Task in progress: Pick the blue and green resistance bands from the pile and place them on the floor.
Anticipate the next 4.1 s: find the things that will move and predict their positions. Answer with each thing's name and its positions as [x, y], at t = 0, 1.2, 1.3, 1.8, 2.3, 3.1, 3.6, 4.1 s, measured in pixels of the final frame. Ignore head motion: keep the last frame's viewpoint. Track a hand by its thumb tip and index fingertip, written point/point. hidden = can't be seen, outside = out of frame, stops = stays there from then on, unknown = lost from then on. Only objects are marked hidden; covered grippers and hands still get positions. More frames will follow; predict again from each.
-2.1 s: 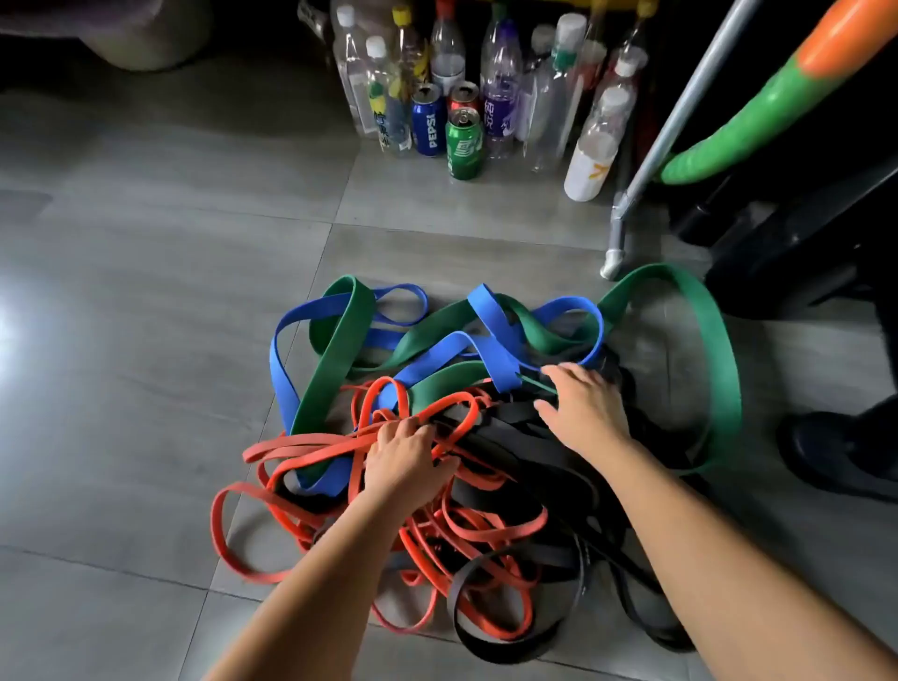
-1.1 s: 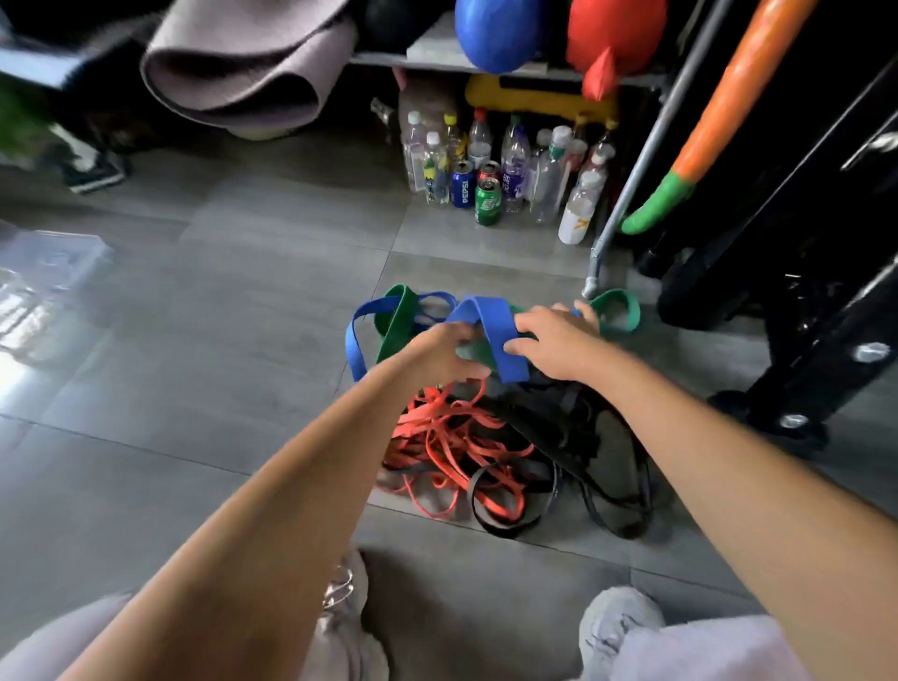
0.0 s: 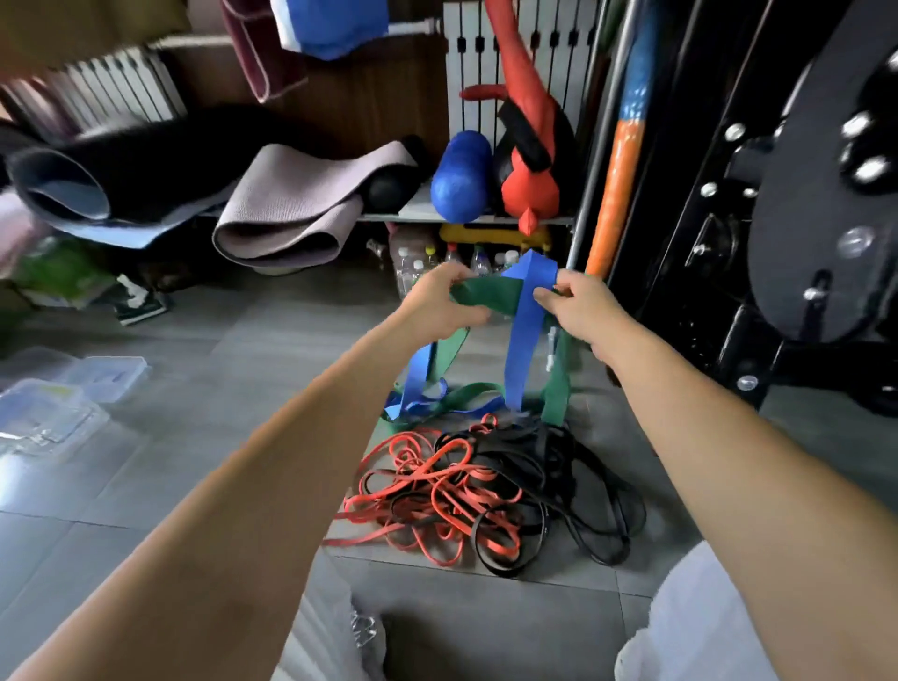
blue resistance band: [526, 320] [453, 340] [450, 335] [363, 390] [398, 326] [402, 325] [389, 227] [412, 300]
green resistance band: [491, 295] [520, 362] [518, 377] [496, 409] [460, 383] [529, 386] [466, 371] [469, 373]
left hand: [485, 312]/[476, 287] [465, 234]/[472, 265] [465, 234]/[464, 263] [375, 310]/[355, 322] [406, 243]/[391, 227] [403, 299]/[404, 313] [347, 134]/[372, 148] [353, 245]/[358, 262]
right hand: [536, 287]/[529, 285] [482, 270]/[434, 250] [468, 274]/[450, 240] [501, 286]/[506, 294] [380, 290]/[401, 269] [489, 282]/[519, 261] [372, 288]/[404, 258] [406, 254]/[410, 246]

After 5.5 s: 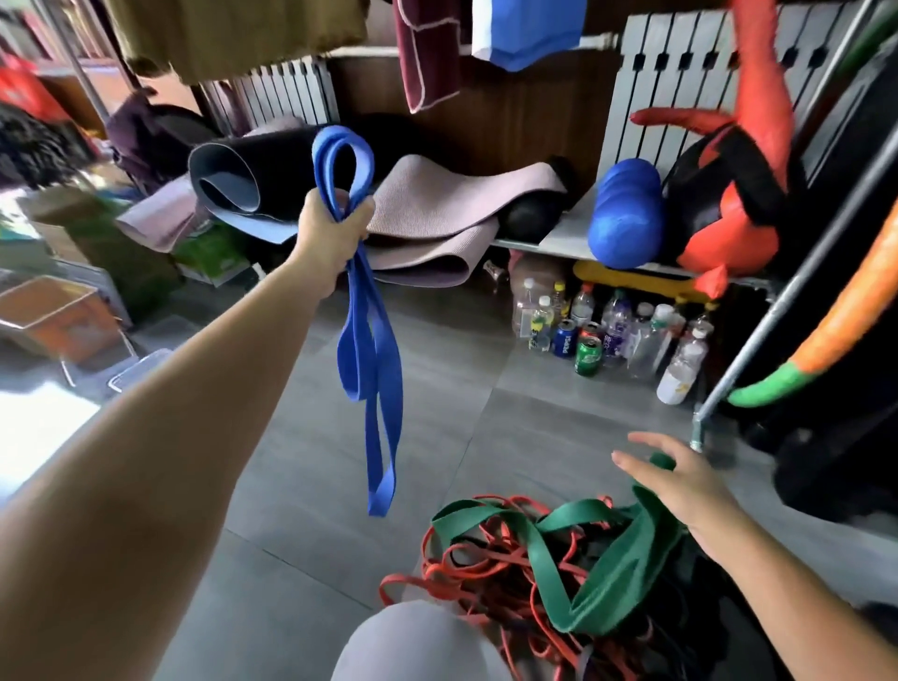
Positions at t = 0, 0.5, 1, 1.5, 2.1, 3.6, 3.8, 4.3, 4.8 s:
blue resistance band: [365, 323] [378, 446] [371, 463] stops
green resistance band: [617, 562] [600, 533] [578, 505] [582, 444] [600, 435] [624, 428] [663, 421] [828, 384] [831, 564]
left hand: [370, 199]/[350, 203] [364, 371]/[335, 351] [566, 516]/[558, 437] [610, 454]/[597, 439] [590, 394]/[587, 400] [580, 372]/[586, 379] [594, 381]/[596, 376] [616, 411]/[628, 412] [602, 566]/[607, 566]
right hand: [612, 453]/[623, 432] [594, 461]/[595, 450] [580, 385]/[582, 395] [737, 382]/[708, 403] [595, 441]/[594, 435] [637, 411]/[652, 392] [671, 383]/[686, 343] [873, 350]/[879, 303] outside

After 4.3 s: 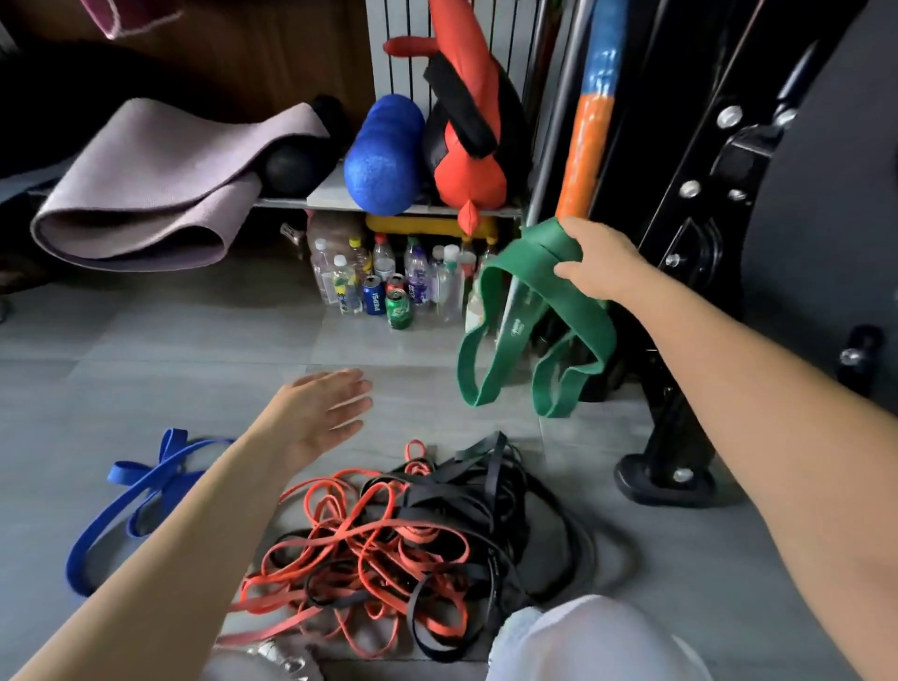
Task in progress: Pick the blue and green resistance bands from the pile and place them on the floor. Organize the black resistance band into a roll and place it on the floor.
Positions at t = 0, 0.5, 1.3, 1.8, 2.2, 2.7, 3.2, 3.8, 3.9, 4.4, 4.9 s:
green resistance band: [540, 302] [590, 441] [574, 476] stops
bunch of black resistance bands: [477, 520] [477, 520] [464, 502] [455, 508] [442, 477] [370, 500] [315, 536] [331, 367] [316, 362] [366, 376] [504, 409]
left hand: [351, 378]/[363, 375] [408, 518]/[408, 518] [398, 539]/[394, 510] [420, 559]/[392, 537] [404, 495]/[370, 457] [416, 446]/[338, 350] [373, 350]/[323, 311] [291, 189]/[291, 196] [247, 186]/[261, 206] [307, 331]/[334, 369] [397, 523]/[388, 532]
right hand: [557, 265]/[559, 221] [631, 470]/[643, 459] [463, 508]/[462, 492] [452, 500]/[464, 494] [435, 440]/[449, 437] [364, 352]/[385, 359] [293, 219]/[311, 265] [323, 468]/[381, 403] [352, 449]/[369, 425] [417, 381]/[420, 349] [533, 347]/[542, 332]

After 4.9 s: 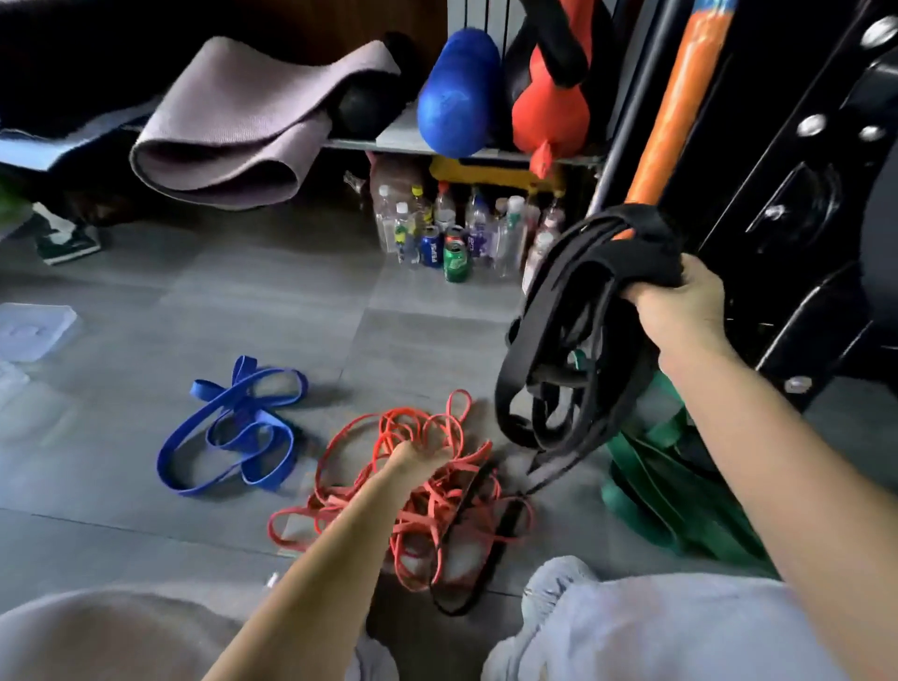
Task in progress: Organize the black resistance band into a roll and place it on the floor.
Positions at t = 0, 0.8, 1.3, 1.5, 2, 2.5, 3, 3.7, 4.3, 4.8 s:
bunch of black resistance bands: [582, 337] [531, 437] [525, 418] [526, 380] [497, 390] [504, 395] [503, 420] [516, 428] [504, 413] [509, 422]
bunch of red resistance bands: [414, 491] [400, 482] [375, 433] [356, 384] [351, 402] [376, 404] [380, 407] [369, 415] [347, 397] [343, 396]
left hand: [452, 453]/[442, 461] [420, 516]/[431, 500] [345, 387]/[342, 394] [308, 318]/[309, 327] [305, 333]/[313, 334] [344, 380]/[344, 367] [358, 398]/[351, 368] [383, 453]/[392, 446] [363, 444]/[369, 423] [366, 444]/[364, 433]
right hand: [614, 284]/[625, 269] [544, 442]/[552, 446] [531, 384]/[540, 389] [534, 332]/[549, 336] [500, 353]/[519, 347] [496, 417]/[543, 391] [489, 470]/[506, 456] [488, 531]/[479, 509] [451, 476]/[457, 465] [460, 462]/[461, 435]

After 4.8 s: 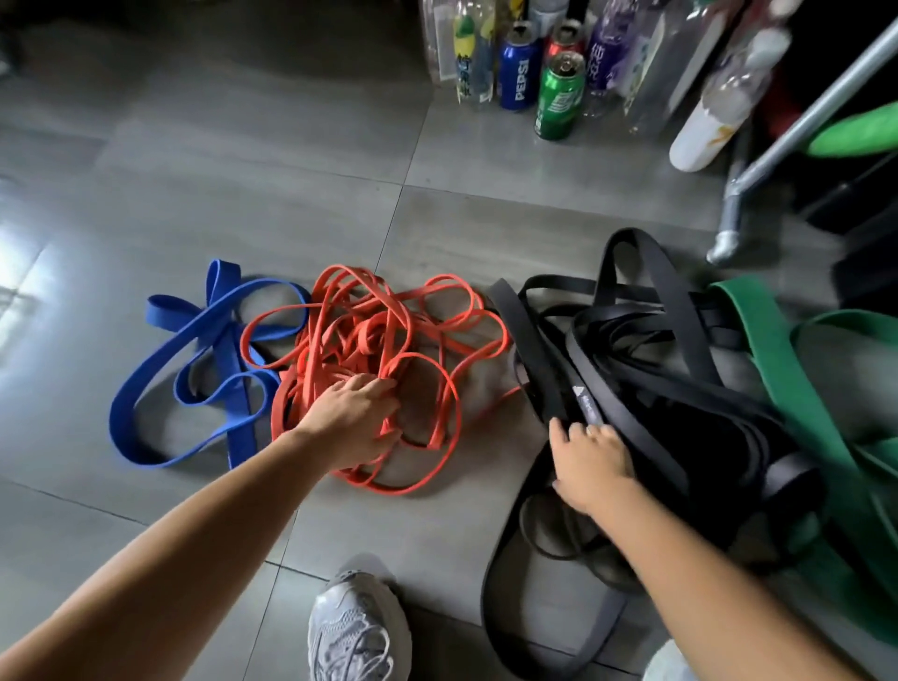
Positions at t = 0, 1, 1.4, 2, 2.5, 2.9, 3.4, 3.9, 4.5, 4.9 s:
bunch of black resistance bands: [645, 407] [650, 437] [660, 410] [649, 349] outside hidden hidden hidden hidden hidden
left hand: [407, 434]/[403, 404] [557, 584]/[519, 592] [641, 442]/[617, 443] [596, 295]/[542, 309] outside unknown
right hand: [554, 459]/[555, 412] [680, 532]/[691, 527] [688, 479]/[683, 490] [723, 332]/[749, 368] unknown

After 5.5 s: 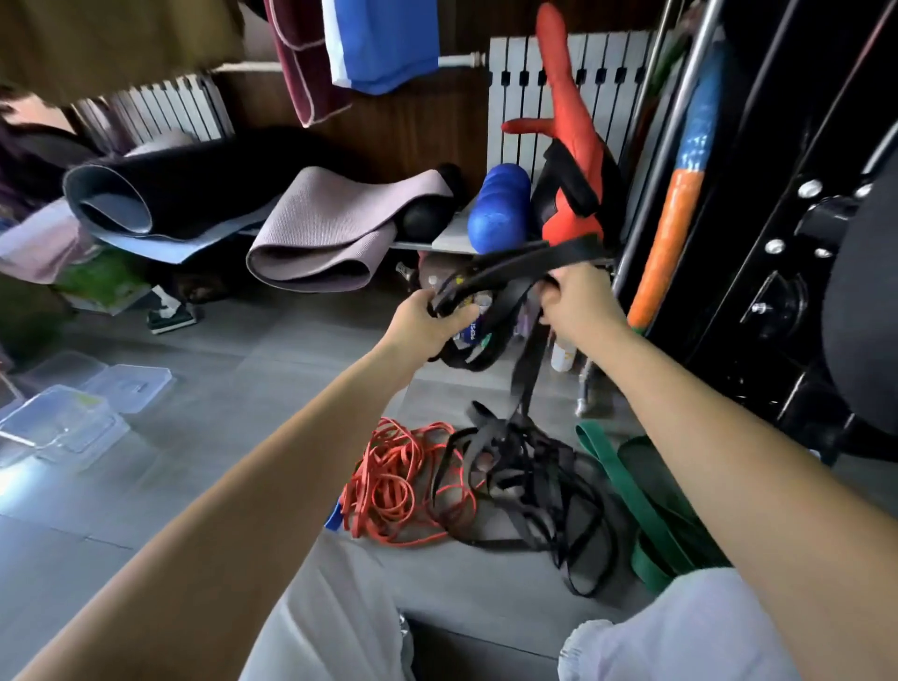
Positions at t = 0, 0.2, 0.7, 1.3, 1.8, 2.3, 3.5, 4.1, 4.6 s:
bunch of black resistance bands: [519, 428] [523, 433] [507, 450] [467, 452] [490, 435] [517, 433] [517, 441] [511, 472] [513, 507]
left hand: [476, 306]/[459, 310] [497, 318]/[471, 314] [488, 365]/[479, 358] [432, 379]/[431, 377] [426, 414]/[419, 411] [433, 442]/[425, 434] [543, 229]/[535, 255] [525, 224]/[518, 254] [498, 515]/[481, 515]
right hand: [542, 282]/[528, 279] [548, 288]/[530, 283] [519, 338]/[516, 332] [479, 493]/[468, 494] [510, 389]/[500, 383] [585, 305]/[581, 298] [509, 382]/[517, 371] [511, 380]/[507, 371] [591, 462]/[606, 459]

